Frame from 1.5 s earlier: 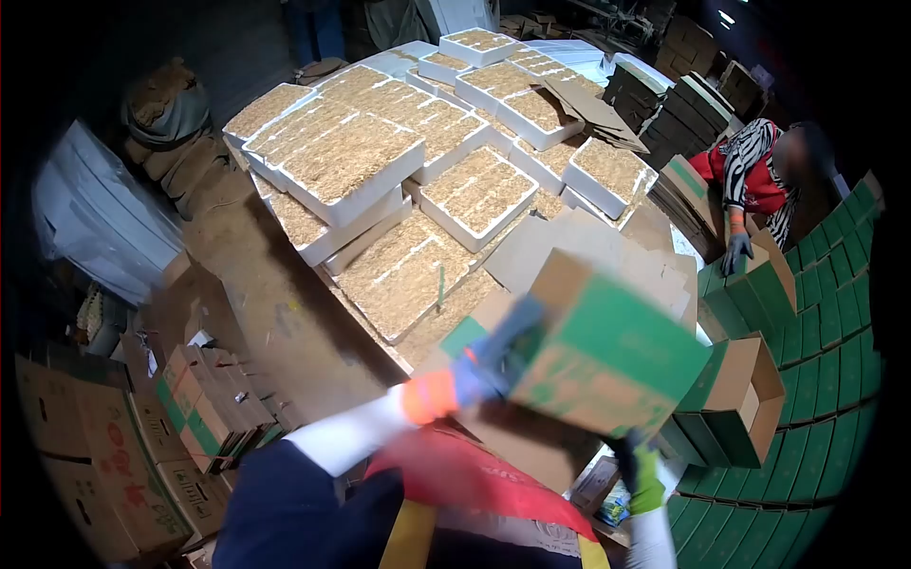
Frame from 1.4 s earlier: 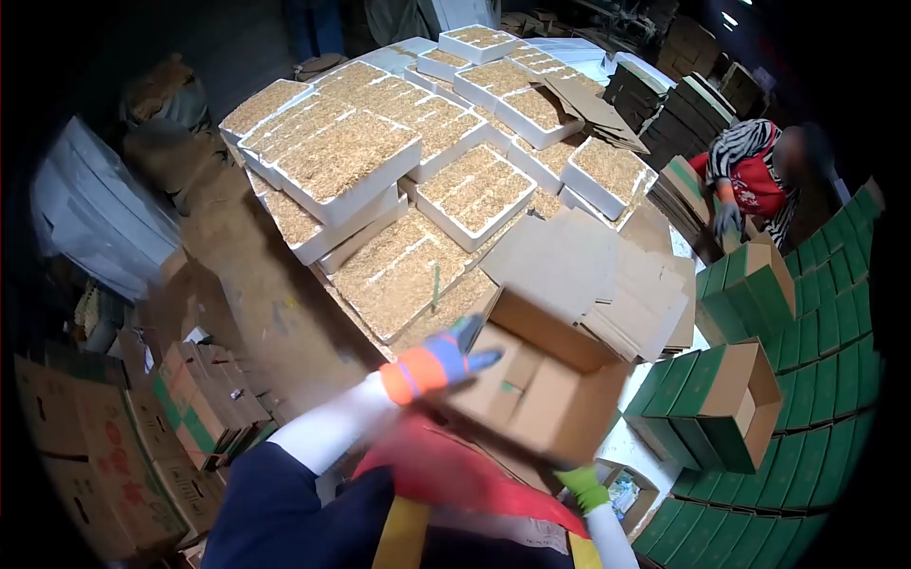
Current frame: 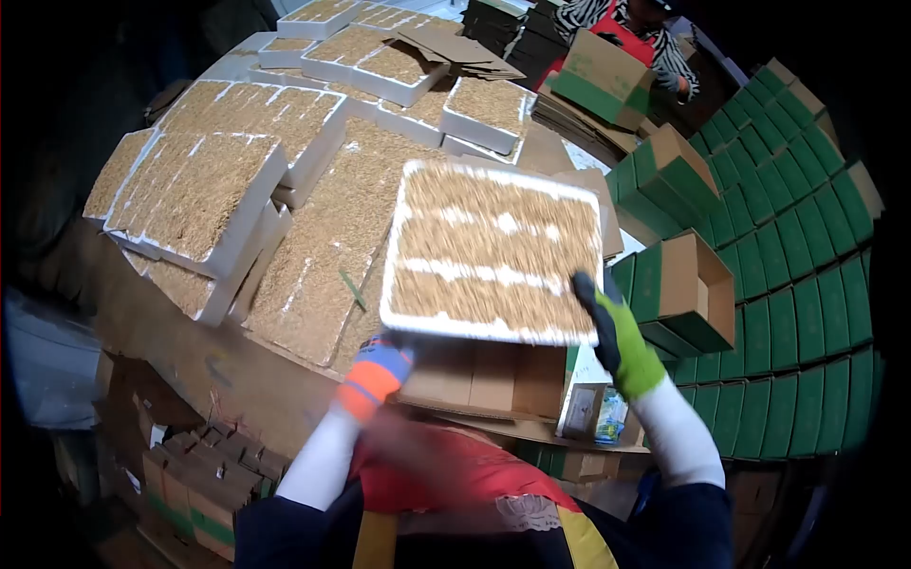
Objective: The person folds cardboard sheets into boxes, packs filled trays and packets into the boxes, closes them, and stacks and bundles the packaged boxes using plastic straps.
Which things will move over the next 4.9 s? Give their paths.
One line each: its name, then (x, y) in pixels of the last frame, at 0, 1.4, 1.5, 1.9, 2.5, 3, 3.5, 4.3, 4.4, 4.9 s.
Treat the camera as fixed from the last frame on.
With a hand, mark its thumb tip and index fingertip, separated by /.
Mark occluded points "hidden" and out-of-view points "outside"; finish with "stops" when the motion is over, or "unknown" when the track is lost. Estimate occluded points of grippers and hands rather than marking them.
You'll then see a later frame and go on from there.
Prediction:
green and brown cardboard box: (481, 370) (471, 345) (471, 345) (471, 345) (471, 345) (471, 345) (470, 340) (714, 258) (707, 270) (715, 286)
filled white foam tray: (492, 253) (459, 344) (464, 351) (464, 351) (464, 351) hidden hidden hidden hidden hidden
brown cardboard liner sheet: hidden (472, 224) (472, 224) (468, 220) (536, 270) (486, 347) (471, 344) (714, 239) (714, 246) (712, 276)
small blue-green packet: hidden hidden hidden (623, 414) (558, 348) hidden hidden hidden hidden hidden
left hand: (416, 342)/(407, 319) (433, 237)/(445, 187) (430, 239)/(452, 186) (433, 232)/(452, 189) (489, 289)/(532, 281) (394, 349)/(384, 313) (432, 355)/(404, 318) (662, 226)/(663, 237) (659, 221)/(662, 230) (692, 251)/(661, 240)
right hand: (574, 280)/(573, 255) (513, 370)/(522, 359) (515, 363)/(525, 353) (619, 411)/(631, 413) (563, 369)/(573, 347) (559, 347)/(564, 323) (515, 357)/(535, 315) (725, 344)/(723, 335) (719, 344)/(716, 335) (705, 351)/(710, 347)

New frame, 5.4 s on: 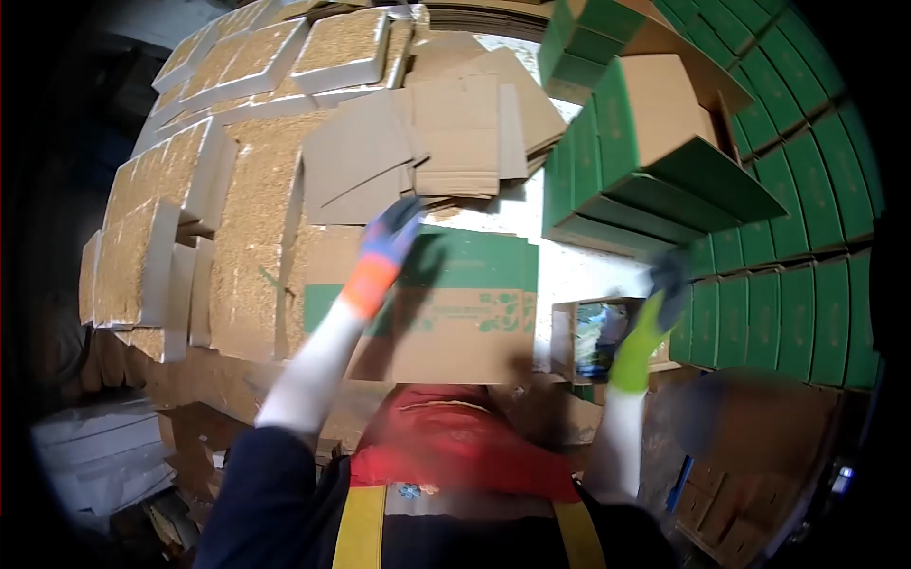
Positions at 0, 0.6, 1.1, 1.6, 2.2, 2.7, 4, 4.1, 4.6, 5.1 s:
green and brown cardboard box: (424, 303) (417, 266) (416, 223) (440, 244) (429, 270) (429, 230) (389, 331) (396, 300) stops
filled white foam tray: (139, 263) (139, 263) (139, 263) (139, 263) (139, 263) (139, 263) (238, 253) (339, 267) (379, 295) (396, 296)
left hand: (425, 218)/(416, 198) (280, 324)/(279, 283) (414, 354)/(414, 322) (374, 316)/(376, 277) (319, 297)/(273, 265) (305, 326)/(279, 282) (294, 301)/(291, 270) (303, 297)/(305, 271) (300, 297)/(305, 279) (330, 173)/(316, 125)
right hand: (645, 283)/(659, 262) (496, 298)/(511, 257) (441, 188)/(449, 158) (421, 232)/(414, 151) (434, 212)/(442, 155) (494, 329)/(498, 289) (278, 206)/(309, 178) (375, 249)/(397, 217) (437, 282)/(477, 261) (552, 305)/(585, 294)

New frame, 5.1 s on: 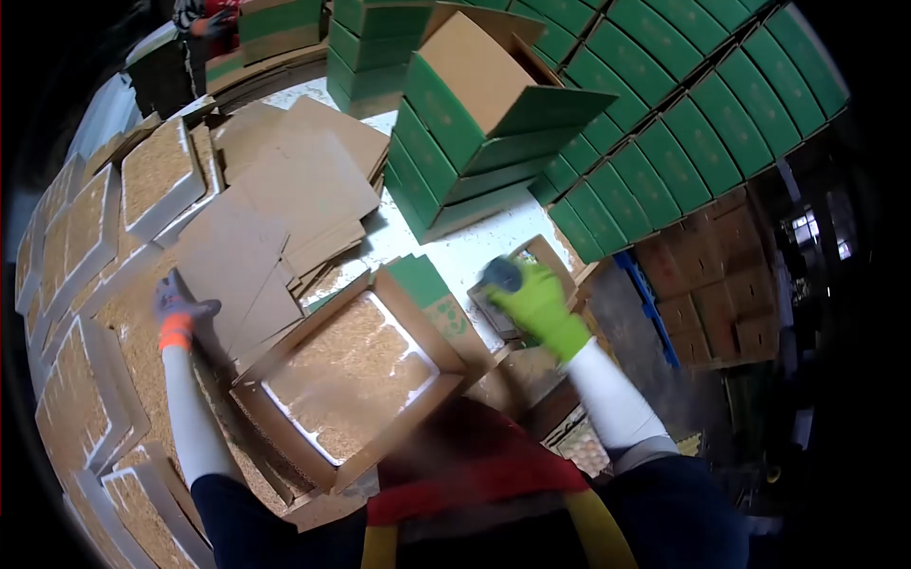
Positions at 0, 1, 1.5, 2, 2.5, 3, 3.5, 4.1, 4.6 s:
green and brown cardboard box: (349, 381) (349, 381) (340, 382) (377, 64) (541, 39) (515, 46) stops
green and brown cardboard box: hidden hidden hidden (400, 355) (400, 355) (359, 369) (328, 393) (322, 379) (332, 392)
brown cardboard liner sheet: (228, 270) (353, 378) (343, 377) (347, 53) (533, 34) hidden hidden hidden hidden
left hand: (211, 308)/(172, 269) (368, 428)/(368, 416) (329, 415)/(255, 415) (255, 171)/(319, 138) (484, 33)/(431, 57) (305, 443)/(273, 457) (281, 483)/(255, 464) (379, 417)/(346, 384) (335, 422)/(323, 395)
right hand: (480, 291)/(497, 264) (461, 301)/(453, 280) (390, 347)/(389, 287) (614, 126)/(611, 90) (573, 114)/(588, 114) (465, 352)/(462, 319) (454, 328)/(460, 294) (358, 300)/(341, 271) (265, 347)/(229, 323)

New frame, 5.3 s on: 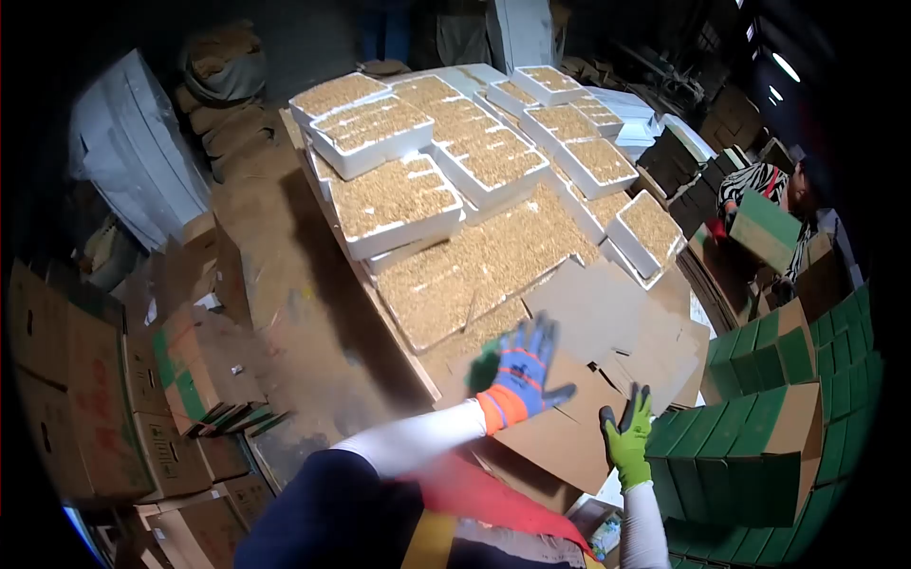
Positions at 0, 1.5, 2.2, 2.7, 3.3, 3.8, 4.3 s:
filled white foam tray: (396, 201) (426, 245) (570, 435) (533, 415) (521, 413) hidden hidden
brown cardboard liner sheet: hidden hidden (579, 317) (579, 317) (554, 306) (561, 401) (560, 417)
left hand: (577, 383)/(562, 326) (512, 415)/(507, 392) (515, 390)/(525, 361) (557, 318)/(589, 290) (566, 285)/(584, 278) (540, 432)/(555, 435) (509, 387)/(524, 360)
right hand: (616, 415)/(637, 387) (468, 242)/(489, 241) (613, 456)/(635, 447) (581, 444)/(588, 440) (613, 533)/(613, 541) (599, 464)/(621, 451) (586, 460)/(601, 444)

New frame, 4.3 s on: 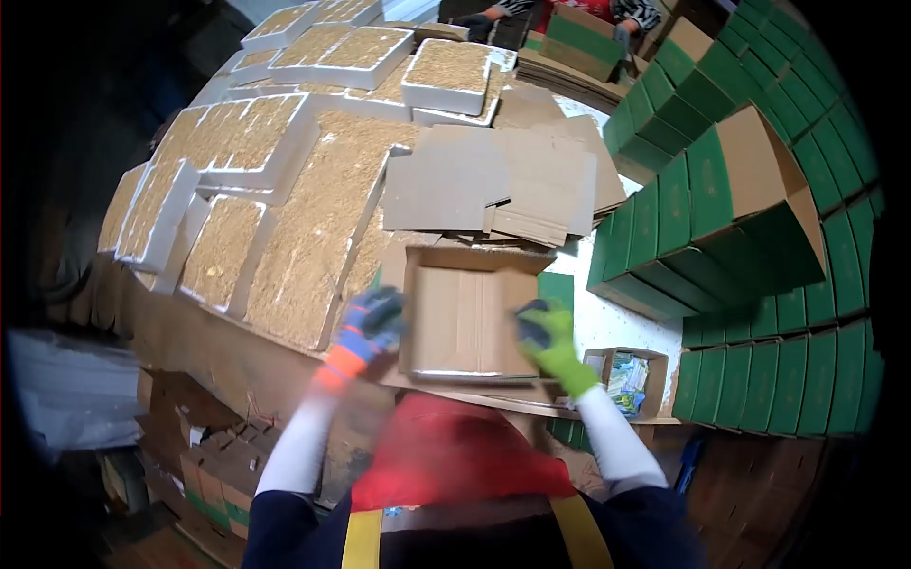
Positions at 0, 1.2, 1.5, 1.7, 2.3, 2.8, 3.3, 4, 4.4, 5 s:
green and brown cardboard box: (467, 313) (802, 185) (786, 169) stops
green and brown cardboard box: hidden (495, 327) (495, 327) (476, 319) (467, 271) (480, 291) (477, 257) (482, 282) (502, 281) hidden
left hand: (393, 328)/(386, 294) (765, 129)/(748, 149) (573, 177)/(565, 173) (388, 335)/(352, 316) (392, 259)/(390, 213) (493, 388)/(503, 360) (444, 296)/(463, 270) (450, 273)/(392, 254) (438, 328)/(416, 278) (431, 317)/(425, 305)
right hand: (536, 335)/(539, 310) (791, 266)/(798, 268) (776, 314)/(784, 301) (566, 368)/(591, 351) (546, 295)/(561, 274) (489, 236)/(502, 225) (535, 364)/(543, 283) (535, 256)/(559, 219) (561, 371)/(573, 332) (256, 210)/(264, 202)

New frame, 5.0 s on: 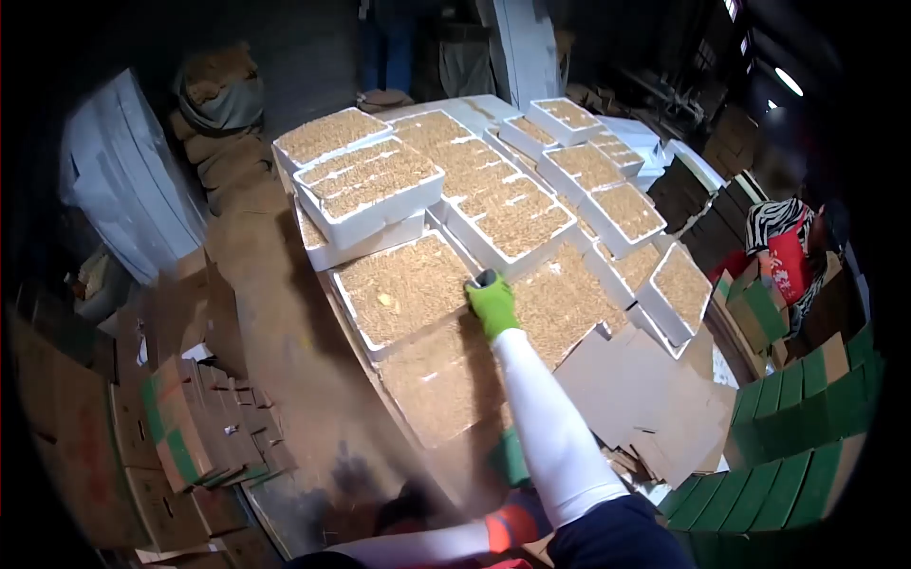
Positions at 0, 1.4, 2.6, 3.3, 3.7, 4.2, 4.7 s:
green and brown cardboard box: hidden (598, 533) (598, 533) (598, 533) (592, 519) (628, 499) hidden
filled white foam tray: (407, 289) (610, 534) (574, 515) hidden hidden hidden hidden
brown cardboard liner sheet: hidden (620, 398) (610, 398) (606, 535) (590, 521) (644, 494) hidden
left hand: (552, 496)/(550, 482) (554, 487)/(553, 469) (591, 366)/(621, 344) (571, 561)/(585, 561) (551, 500)/(553, 456) (580, 467)/(590, 466) unknown
right hand: (469, 284)/(479, 283) (654, 561)/(667, 544) outside (655, 568)/(669, 561) (616, 546)/(649, 522) (668, 530)/(680, 510) unknown

